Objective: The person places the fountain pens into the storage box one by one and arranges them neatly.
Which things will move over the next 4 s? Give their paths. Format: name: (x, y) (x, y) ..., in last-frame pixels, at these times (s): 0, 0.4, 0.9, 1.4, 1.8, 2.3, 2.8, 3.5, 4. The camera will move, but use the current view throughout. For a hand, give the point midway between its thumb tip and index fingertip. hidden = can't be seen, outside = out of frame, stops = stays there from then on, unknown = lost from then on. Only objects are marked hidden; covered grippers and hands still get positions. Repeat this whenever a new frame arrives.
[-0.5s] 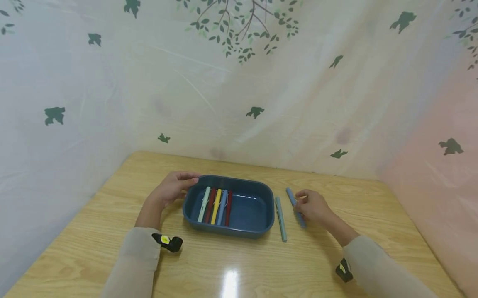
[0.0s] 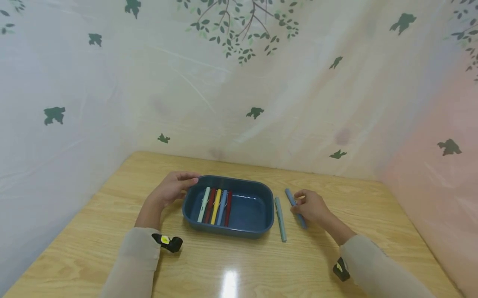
blue fountain pen: (296, 208) (295, 208) (298, 204) (298, 198) (295, 193) (291, 188) (277, 183) (260, 182) (251, 189)
right hand: (294, 204) (293, 206) (296, 203) (295, 195) (291, 185) (287, 179) (274, 176) (256, 176) (247, 182)

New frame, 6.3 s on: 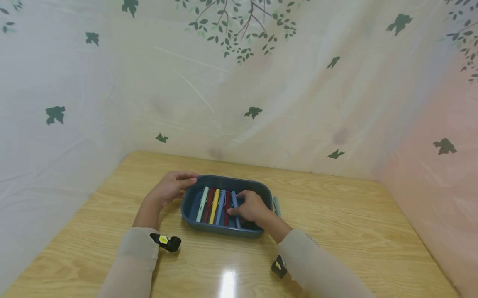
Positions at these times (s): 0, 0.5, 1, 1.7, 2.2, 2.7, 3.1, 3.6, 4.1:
right hand: (233, 204) (234, 206) (237, 205) (237, 206) (236, 207) (238, 200) (242, 190) (256, 180) (277, 178)

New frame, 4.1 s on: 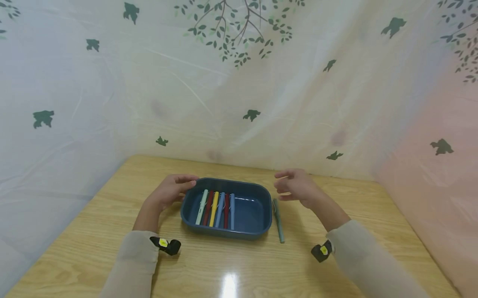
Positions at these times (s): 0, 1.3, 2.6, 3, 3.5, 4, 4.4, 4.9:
gray-green fountain pen: (279, 220) (279, 220) (282, 219) (285, 212) (285, 199) (284, 189) (278, 184) (263, 186)
right hand: (275, 180) (280, 208) (279, 213) (282, 206) (282, 192) (281, 181) (275, 177) (261, 179)

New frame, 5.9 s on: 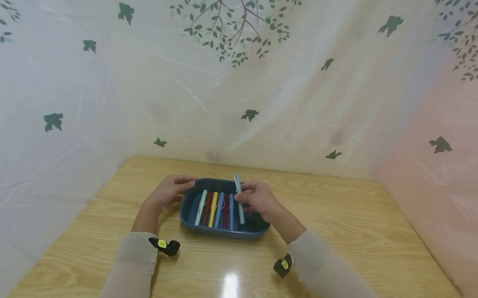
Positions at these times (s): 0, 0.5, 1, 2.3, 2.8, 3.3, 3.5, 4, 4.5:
gray-green fountain pen: (240, 199) (237, 206) (238, 209) stops
right hand: (237, 192) (235, 200) (236, 204) (237, 210) (239, 209) (239, 209) (239, 207) (242, 199) (245, 188)

